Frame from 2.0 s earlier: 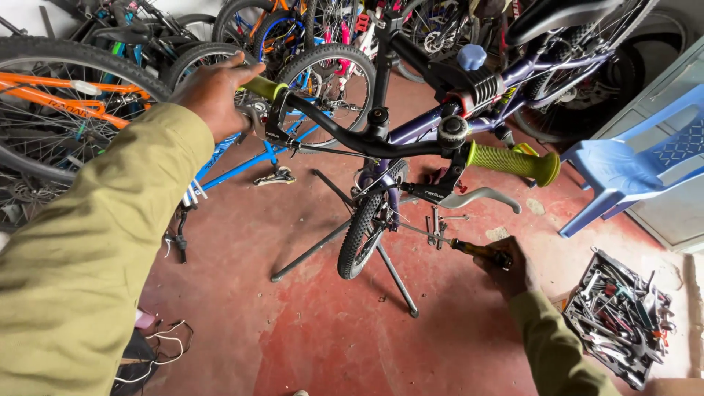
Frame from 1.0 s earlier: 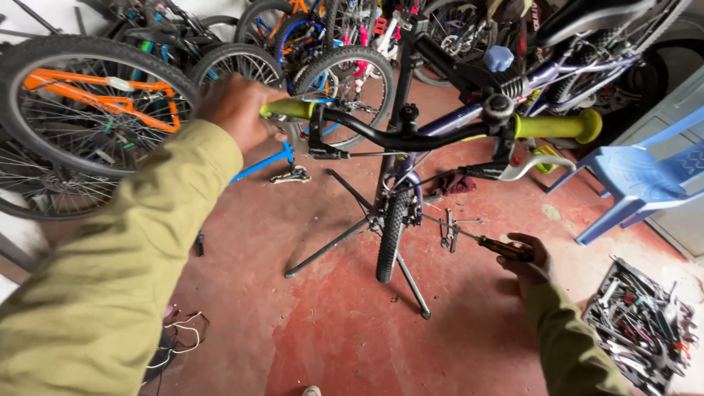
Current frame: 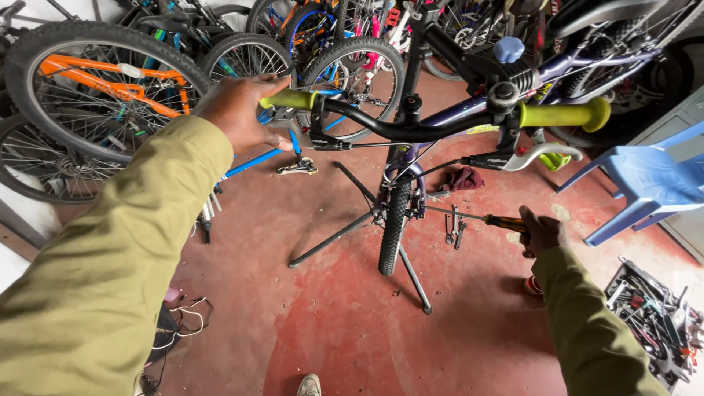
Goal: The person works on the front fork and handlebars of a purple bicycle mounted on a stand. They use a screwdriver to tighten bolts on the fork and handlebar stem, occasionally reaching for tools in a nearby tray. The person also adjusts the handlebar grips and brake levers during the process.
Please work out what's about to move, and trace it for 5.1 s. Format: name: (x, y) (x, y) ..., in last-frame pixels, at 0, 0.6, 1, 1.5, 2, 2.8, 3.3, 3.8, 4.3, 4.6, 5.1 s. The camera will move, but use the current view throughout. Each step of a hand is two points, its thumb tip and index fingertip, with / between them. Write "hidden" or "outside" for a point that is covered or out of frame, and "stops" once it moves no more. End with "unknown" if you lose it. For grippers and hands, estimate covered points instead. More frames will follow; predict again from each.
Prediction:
yellow and black screwdriver: (489, 220) (491, 219) (490, 211) (493, 216) (495, 215) (493, 211) (491, 198) (494, 200) (494, 203) (489, 208) (467, 240)
left hand: (288, 149)/(290, 79) (285, 147)/(291, 76) (284, 142)/(292, 75) (289, 142)/(291, 82) (291, 142)/(286, 98) (293, 160)/(288, 87) (290, 151)/(289, 85) (287, 147)/(287, 97) (291, 138)/(287, 94) (287, 144)/(289, 73) (297, 124)/(308, 29)
right hand: (522, 207)/(521, 229) (515, 214)/(521, 215) (518, 206)/(522, 215) (521, 202)/(515, 224) (524, 204)/(523, 225) (514, 200)/(521, 210) (505, 203)/(514, 185) (513, 182)/(525, 201) (514, 194)/(526, 214) (514, 205)/(524, 211) (486, 260)/(489, 247)

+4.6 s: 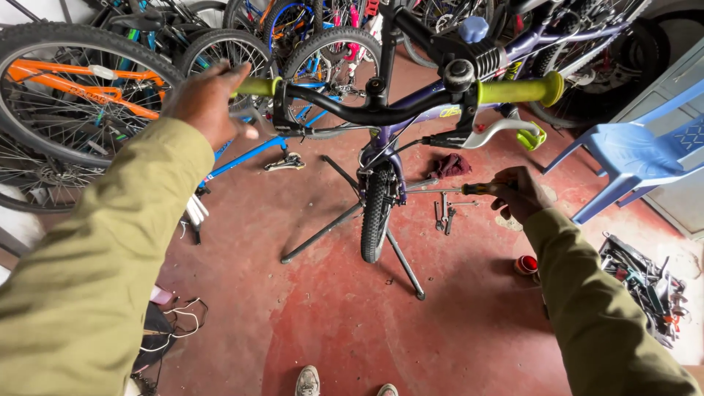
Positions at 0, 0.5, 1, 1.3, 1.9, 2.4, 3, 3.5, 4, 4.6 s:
yellow and black screwdriver: (466, 189) (444, 223) (439, 232) (439, 234) (459, 217) (466, 199) (471, 170) (500, 189) (418, 272) (435, 323)
small front wheel of the purple bicycle: (377, 208) (376, 203) (376, 208) (375, 207) (379, 212) (381, 216) (389, 206) stops
left hand: (255, 136)/(250, 63) (264, 115)/(265, 16) (270, 107)/(267, 32) (270, 104)/(256, 50) (264, 129)/(256, 50) (251, 132)/(248, 63) (255, 166)/(250, 91) (261, 170)/(249, 95) (268, 182)/(245, 100) (263, 173)/(240, 99)
right hand: (490, 185)/(500, 190) (463, 240)/(466, 228) (454, 253)/(461, 238) (454, 253)/(459, 239) (485, 218)/(499, 219) (499, 177)/(495, 211) (496, 151)/(501, 162) (522, 197)/(523, 197) (391, 206)/(401, 215) (406, 264)/(419, 281)

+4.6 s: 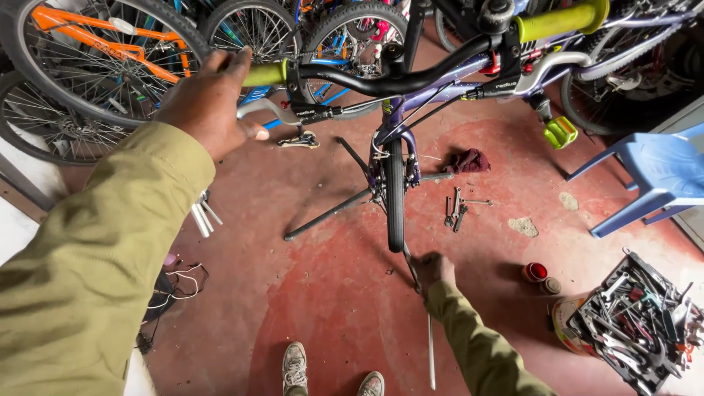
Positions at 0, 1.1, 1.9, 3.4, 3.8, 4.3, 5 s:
yellow and black screwdriver: (429, 319) hidden (410, 270) (400, 290) (414, 284) (464, 204) (446, 247)
small front wheel of the purple bicycle: (395, 191) (393, 189) (395, 191) (397, 188) (391, 193) (389, 195) (409, 187)
left hand: (264, 136)/(246, 51) (261, 130)/(249, 48) (257, 130)/(245, 80) (260, 122)/(248, 84) (260, 128)/(245, 71) (262, 111)/(245, 71) (280, 143)/(275, 122)
right hand: (407, 255)/(418, 274) (396, 322)/(405, 328) (391, 204)/(411, 200) (388, 233)/(403, 235) (405, 233)/(414, 245) (506, 185)/(492, 193) (478, 258)/(466, 263)

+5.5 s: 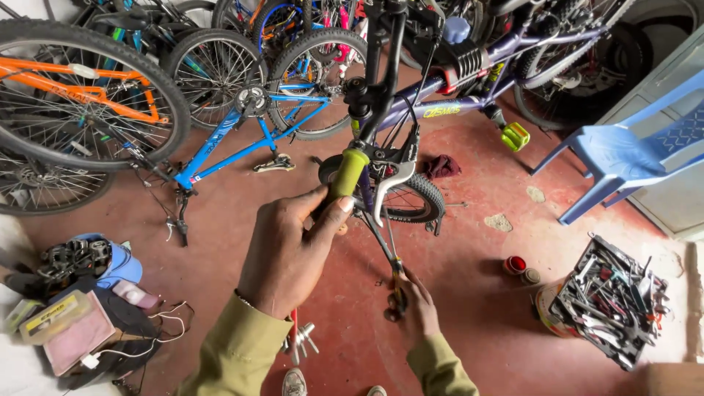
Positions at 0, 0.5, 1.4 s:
yellow and black screwdriver: (397, 266) (382, 257) (384, 254)
left hand: (347, 199)/(348, 213) (349, 199)/(353, 211) (372, 203)/(366, 220)
right hand: (399, 275)/(390, 263) (381, 264)/(378, 250) (380, 263)/(381, 249)

